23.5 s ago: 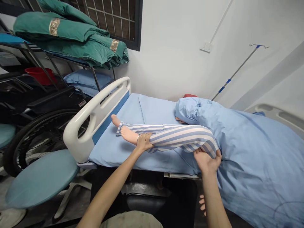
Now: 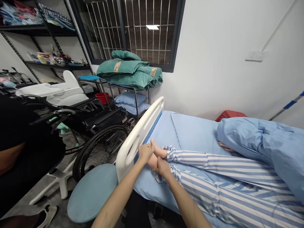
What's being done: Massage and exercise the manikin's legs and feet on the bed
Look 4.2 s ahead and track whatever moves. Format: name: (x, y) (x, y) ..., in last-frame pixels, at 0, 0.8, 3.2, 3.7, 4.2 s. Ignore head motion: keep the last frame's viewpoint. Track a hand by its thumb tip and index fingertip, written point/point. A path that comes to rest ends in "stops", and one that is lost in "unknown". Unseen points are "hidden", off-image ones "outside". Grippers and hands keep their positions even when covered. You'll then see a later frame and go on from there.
manikin leg in striped pajamas: (211, 194) (225, 210) (182, 163) stops
right hand: (154, 171)/(156, 161) (154, 172)/(155, 163) (158, 154)/(158, 148) (157, 157)/(157, 151) (158, 156)/(157, 151)

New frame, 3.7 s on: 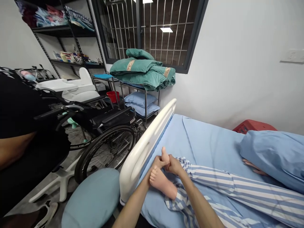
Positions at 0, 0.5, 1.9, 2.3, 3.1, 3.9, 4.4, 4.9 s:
manikin leg in striped pajamas: (233, 184) (234, 184) (239, 187) stops

